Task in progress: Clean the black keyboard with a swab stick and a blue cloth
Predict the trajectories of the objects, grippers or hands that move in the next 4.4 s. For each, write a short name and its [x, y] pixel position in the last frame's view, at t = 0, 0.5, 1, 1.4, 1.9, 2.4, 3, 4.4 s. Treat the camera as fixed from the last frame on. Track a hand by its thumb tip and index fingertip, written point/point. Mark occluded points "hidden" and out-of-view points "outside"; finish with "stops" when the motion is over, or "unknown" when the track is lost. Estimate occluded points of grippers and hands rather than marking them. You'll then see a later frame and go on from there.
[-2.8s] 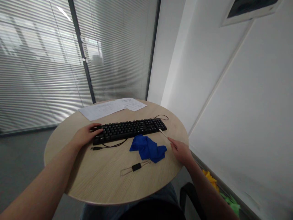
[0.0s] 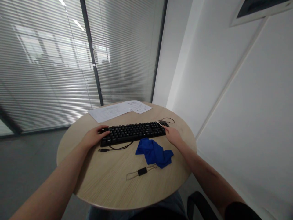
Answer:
white swab stick: [162, 126] [163, 125] [165, 125] [171, 126] [171, 126] [169, 126] [160, 127] [159, 127]
left hand: [110, 131]/[108, 128] [109, 131]/[108, 127] [109, 131]/[108, 128] [109, 131]/[108, 128] [109, 131]/[108, 128] [110, 131]/[108, 128] [106, 129]/[106, 127] [104, 128]/[102, 130]
right hand: [167, 129]/[164, 126] [168, 129]/[165, 126] [168, 129]/[165, 126] [172, 128]/[169, 125] [173, 128]/[170, 125] [170, 129]/[167, 126] [165, 131]/[162, 128] [163, 132]/[161, 130]

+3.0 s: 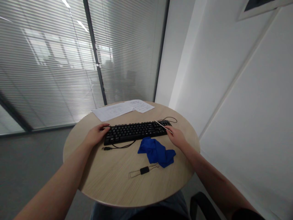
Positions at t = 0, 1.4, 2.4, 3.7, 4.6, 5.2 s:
white swab stick: [163, 126] [162, 126] [163, 125] [156, 125] [146, 134] [145, 138]
left hand: [109, 128]/[109, 126] [107, 127]/[106, 129] [107, 127]/[106, 130] [99, 121]/[105, 127] stops
right hand: [167, 131]/[164, 127] [165, 131]/[163, 129] [166, 129]/[164, 128] [159, 127]/[157, 125] [152, 136]/[147, 135] [151, 139]/[145, 138]

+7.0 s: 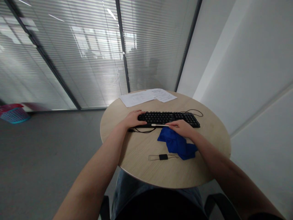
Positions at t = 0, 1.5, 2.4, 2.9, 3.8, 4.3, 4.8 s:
white swab stick: [163, 125] [164, 124] [164, 123] [164, 123] [164, 123] [168, 117] [173, 110]
left hand: [147, 123]/[146, 113] [147, 123]/[146, 113] [146, 123]/[146, 113] [146, 123]/[146, 113] [146, 123]/[146, 113] [136, 108]/[137, 109] [129, 107]/[129, 109]
right hand: [169, 127]/[165, 125] [170, 126]/[166, 125] [170, 126]/[165, 124] [170, 126]/[166, 124] [171, 126]/[166, 124] [174, 120]/[169, 119] [180, 116]/[177, 112]

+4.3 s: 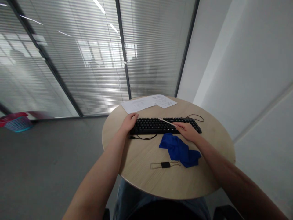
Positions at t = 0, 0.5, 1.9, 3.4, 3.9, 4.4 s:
white swab stick: [169, 123] [174, 116] [170, 119] [150, 130] [149, 131] [148, 135]
left hand: [138, 115]/[139, 116] [130, 114]/[131, 116] [129, 119]/[130, 118] [123, 119]/[120, 117] [126, 120]/[125, 118] [125, 117]/[127, 116]
right hand: [175, 126]/[171, 124] [181, 121]/[178, 118] [178, 126]/[173, 121] [156, 133]/[153, 130] [155, 134]/[152, 132] [154, 137]/[150, 136]

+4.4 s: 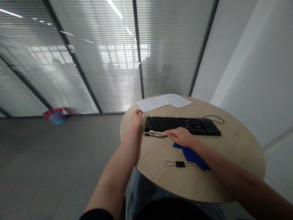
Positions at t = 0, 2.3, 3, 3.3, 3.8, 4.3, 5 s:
white swab stick: [162, 133] [167, 129] [177, 118] [172, 123] [169, 125] [171, 124] [181, 125]
right hand: [168, 134]/[164, 133] [174, 131]/[169, 130] [182, 120]/[180, 121] [177, 125]/[174, 124] [175, 127]/[171, 125] [175, 126]/[171, 124] [189, 124]/[185, 125]

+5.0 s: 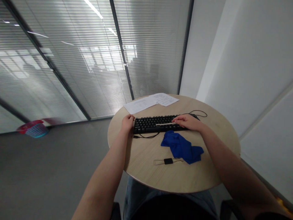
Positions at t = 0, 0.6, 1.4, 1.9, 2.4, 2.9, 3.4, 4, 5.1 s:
white swab stick: [167, 124] [184, 118] [194, 125] [174, 139] [170, 148] stops
blue cloth: [181, 147] [181, 147] [177, 133] [148, 111] [154, 114] [165, 127] [169, 126] stops
left hand: [132, 119]/[134, 119] [159, 126]/[162, 125] [165, 133]/[173, 124] [142, 115]/[141, 109] [147, 119]/[146, 110] [158, 126]/[162, 116] [151, 124]/[156, 119] [148, 128]/[150, 128] [148, 125]/[152, 125]
right hand: [174, 122]/[172, 124] [189, 117]/[189, 121] [194, 123]/[194, 126] [183, 139]/[181, 139] [175, 137]/[171, 135] [167, 123]/[164, 117] [172, 120]/[171, 118] [172, 120]/[171, 117] [172, 120]/[171, 115]

